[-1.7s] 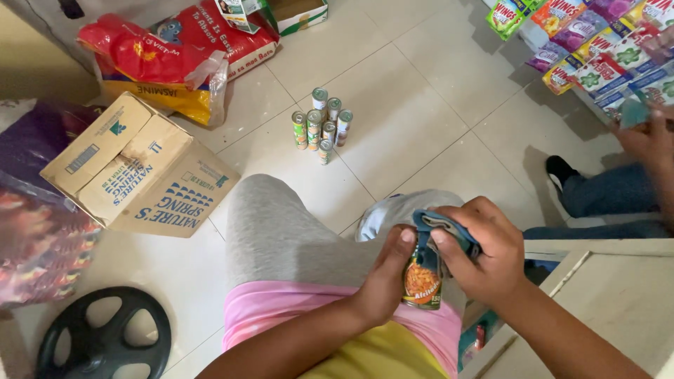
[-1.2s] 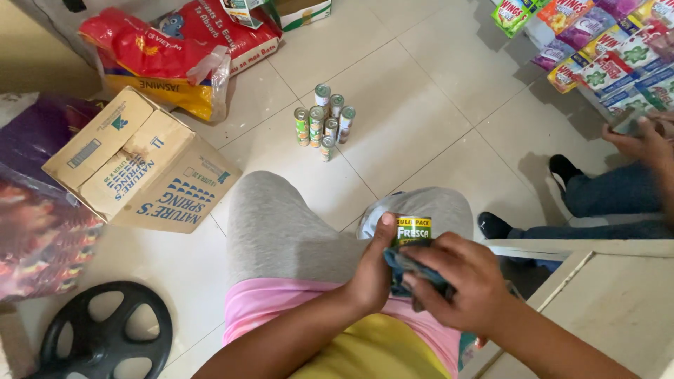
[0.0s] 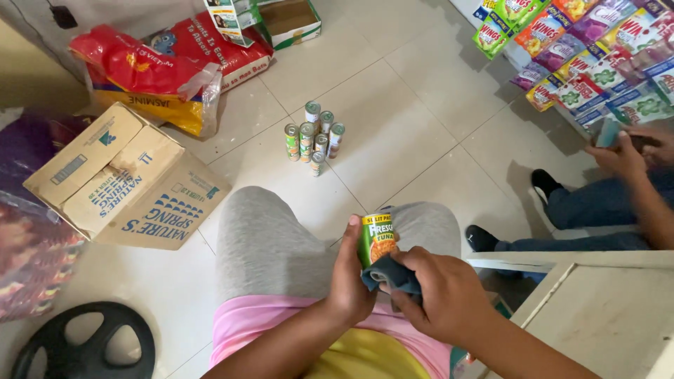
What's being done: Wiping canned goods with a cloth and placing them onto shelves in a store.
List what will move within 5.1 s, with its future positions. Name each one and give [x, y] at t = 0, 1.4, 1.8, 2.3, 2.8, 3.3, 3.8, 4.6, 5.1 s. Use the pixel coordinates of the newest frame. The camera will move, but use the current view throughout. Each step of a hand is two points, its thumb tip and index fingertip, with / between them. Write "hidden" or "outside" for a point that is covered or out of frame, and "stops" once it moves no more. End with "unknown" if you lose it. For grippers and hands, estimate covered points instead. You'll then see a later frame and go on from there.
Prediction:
green and yellow Fresca tuna can: [380, 248] [388, 266] [397, 281] [405, 290] [387, 263] [398, 286] [391, 272] [398, 284] [384, 266]
folded blue cloth: [392, 277] [401, 302] [421, 262] [425, 271] [398, 292] [419, 259] [405, 287] [408, 274] [385, 301]
left hand: [351, 216]/[390, 232] [363, 227]/[405, 237] [384, 238]/[417, 256] [389, 243]/[426, 261] [358, 224]/[408, 245] [377, 236]/[415, 251] [366, 230]/[408, 246] [378, 234]/[410, 244] [361, 224]/[394, 237]
right hand: [390, 295]/[398, 256] [402, 312]/[391, 275] [411, 265]/[413, 237] [418, 269]/[416, 243] [394, 305]/[395, 267] [408, 263]/[413, 237] [400, 289]/[401, 260] [405, 277]/[403, 247] [391, 311]/[387, 275]

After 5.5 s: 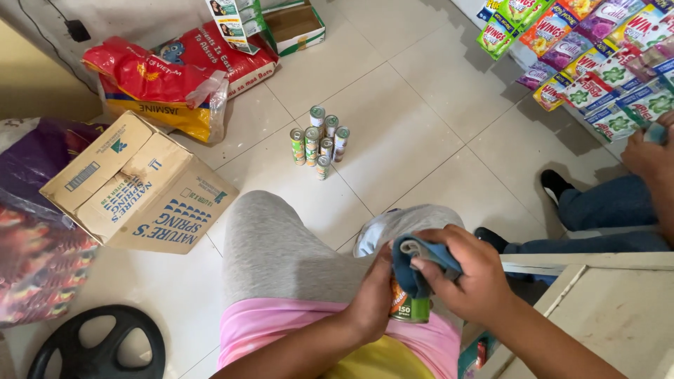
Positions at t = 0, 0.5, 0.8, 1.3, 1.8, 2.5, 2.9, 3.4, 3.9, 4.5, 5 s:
green and yellow Fresca tuna can: [408, 292] [390, 267] [403, 283] [388, 265] [395, 284] [404, 286] [394, 272] [411, 296] [390, 267] stops
folded blue cloth: [422, 261] [397, 291] [418, 258] [398, 294] [412, 269] [425, 263] [401, 294] [425, 263] [398, 299] stops
left hand: [386, 242]/[422, 250] [367, 231]/[396, 245] [383, 237]/[420, 251] [363, 227]/[403, 260] [379, 235]/[418, 251] [384, 241]/[421, 254] [372, 237]/[404, 258] [386, 247]/[425, 253] [359, 231]/[397, 246] [370, 231]/[401, 251] [365, 231]/[405, 251]
right hand: [414, 266]/[417, 239] [394, 301]/[394, 266] [412, 263]/[414, 235] [397, 304]/[395, 273] [407, 272]/[412, 247] [416, 266]/[419, 243] [397, 299]/[402, 272] [416, 263]/[424, 242] [398, 309]/[397, 276] [399, 301]/[402, 271] [397, 309]/[399, 280]

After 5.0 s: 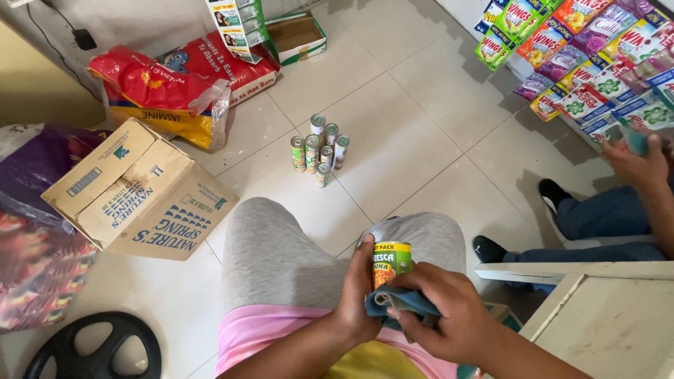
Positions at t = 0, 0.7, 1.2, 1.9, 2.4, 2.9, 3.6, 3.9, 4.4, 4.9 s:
green and yellow Fresca tuna can: [391, 275] [397, 285] [387, 273] [382, 270] [397, 291] [392, 275] [387, 288] [390, 278] [393, 299] [396, 285]
folded blue cloth: [400, 304] [422, 271] [397, 308] [393, 301] [410, 279] [396, 308] [399, 291] [391, 311] [401, 290] [401, 310]
left hand: [363, 236]/[403, 256] [383, 241]/[420, 259] [361, 233]/[410, 248] [357, 231]/[401, 245] [380, 244]/[414, 257] [368, 235]/[410, 251] [369, 246]/[409, 263] [363, 234]/[412, 253] [375, 248]/[414, 268] [375, 245]/[416, 265]
right hand: [395, 313]/[397, 284] [414, 274]/[419, 251] [394, 319]/[392, 283] [390, 311]/[390, 280] [411, 279]/[407, 249] [389, 319]/[392, 283] [393, 298]/[397, 267] [386, 325]/[388, 290] [397, 291]/[400, 263] [391, 318]/[395, 284]

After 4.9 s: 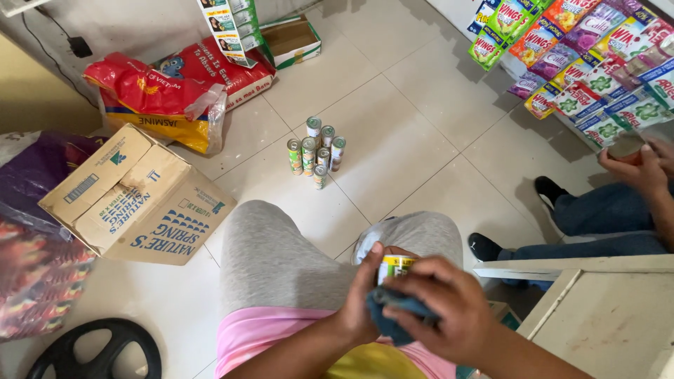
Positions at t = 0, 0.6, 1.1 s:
green and yellow Fresca tuna can: [394, 286] [388, 282] [398, 300]
folded blue cloth: [398, 311] [394, 306] [415, 284]
right hand: [389, 319]/[392, 284] [386, 307]/[392, 278] [405, 285]/[412, 256]

